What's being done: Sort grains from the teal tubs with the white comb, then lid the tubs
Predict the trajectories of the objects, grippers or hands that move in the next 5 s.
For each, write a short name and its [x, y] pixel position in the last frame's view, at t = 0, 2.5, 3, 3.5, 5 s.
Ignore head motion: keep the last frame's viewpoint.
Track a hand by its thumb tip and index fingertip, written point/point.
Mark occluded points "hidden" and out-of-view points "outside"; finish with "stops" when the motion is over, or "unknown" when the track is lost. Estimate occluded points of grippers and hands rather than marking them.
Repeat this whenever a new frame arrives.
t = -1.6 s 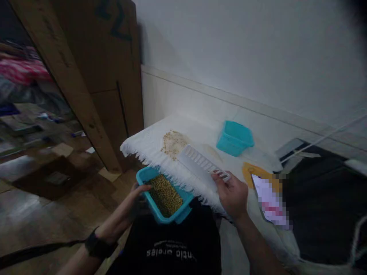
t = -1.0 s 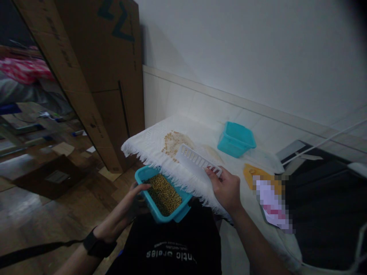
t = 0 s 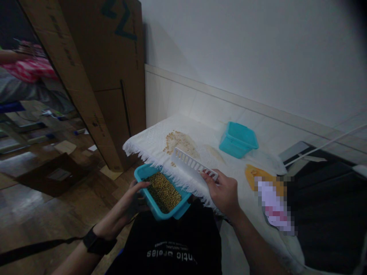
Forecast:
teal tub of green beans: hidden hidden [152, 185] [150, 183] [143, 178]
white slotted comb: [194, 167] [182, 158] [178, 164] [179, 151] [163, 154]
right hand: [201, 171]/[200, 175] [189, 162]/[190, 169] [185, 166]/[185, 171] [184, 153]/[185, 159] [170, 156]/[168, 159]

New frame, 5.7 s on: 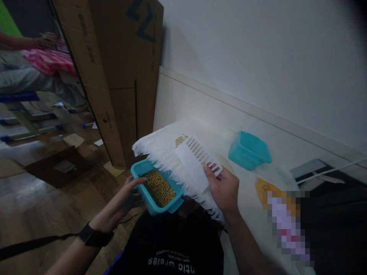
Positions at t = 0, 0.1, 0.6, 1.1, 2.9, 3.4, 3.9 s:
teal tub of green beans: [157, 187] [160, 190] [161, 191] [166, 196] [170, 200] stops
white slotted comb: [197, 163] [189, 162] [211, 159] [219, 150] [217, 168] [219, 169] [224, 174]
left hand: [149, 178]/[145, 176] [151, 180]/[147, 178] [154, 181]/[148, 178] [160, 186]/[153, 182] [162, 186]/[156, 183] stops
right hand: [202, 164]/[202, 170] [198, 164]/[196, 169] [219, 159]/[219, 161] [225, 150]/[226, 154] [226, 169]/[224, 175] [228, 173]/[226, 179] [234, 178]/[234, 185]

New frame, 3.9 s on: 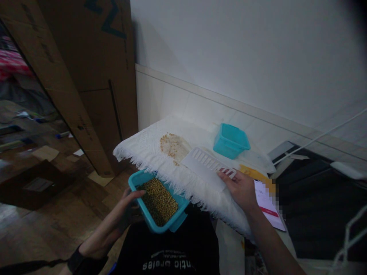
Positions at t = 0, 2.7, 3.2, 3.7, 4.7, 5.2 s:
teal tub of green beans: [159, 202] [155, 197] [155, 198] [152, 196] [150, 194] [148, 194]
white slotted comb: [207, 167] [194, 164] [195, 165] [192, 166] [193, 161] [187, 162]
right hand: [216, 170]/[217, 176] [199, 165]/[200, 170] [200, 167]/[201, 171] [198, 167]/[198, 172] [195, 160]/[198, 167] [191, 161]/[193, 166]

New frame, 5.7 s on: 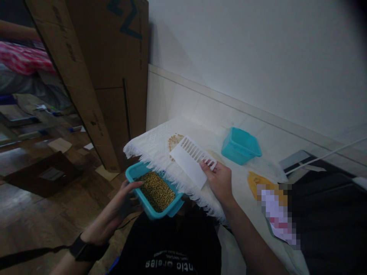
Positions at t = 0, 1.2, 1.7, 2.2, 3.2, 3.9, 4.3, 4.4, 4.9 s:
teal tub of green beans: hidden [150, 187] [157, 192] [157, 193] hidden hidden [159, 194] stops
white slotted comb: [193, 161] [172, 170] [219, 161] [217, 159] [193, 153] [191, 157] [193, 162] [194, 164] [196, 168]
right hand: [199, 161]/[199, 165] [183, 174]/[180, 176] [224, 159]/[224, 168] [222, 159]/[221, 168] [197, 155]/[197, 162] [197, 162]/[195, 166] [201, 168]/[198, 172] [201, 170]/[199, 173] [203, 174]/[201, 176]

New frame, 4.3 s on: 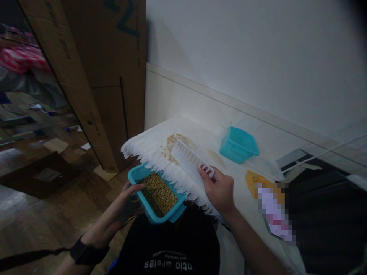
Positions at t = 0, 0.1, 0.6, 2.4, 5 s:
white slotted comb: [192, 162] [193, 164] [195, 168] [194, 168] [195, 175]
right hand: [199, 168]/[197, 172] [200, 169]/[197, 172] [202, 173]/[200, 176] [202, 174]/[199, 177] [201, 179]/[201, 186]

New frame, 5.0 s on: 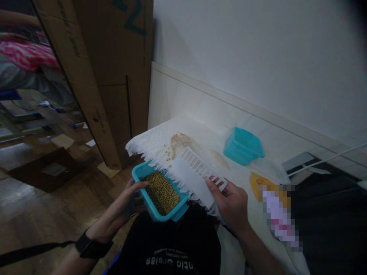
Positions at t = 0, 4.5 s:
right hand: [205, 179]/[205, 186] [197, 171]/[198, 180]

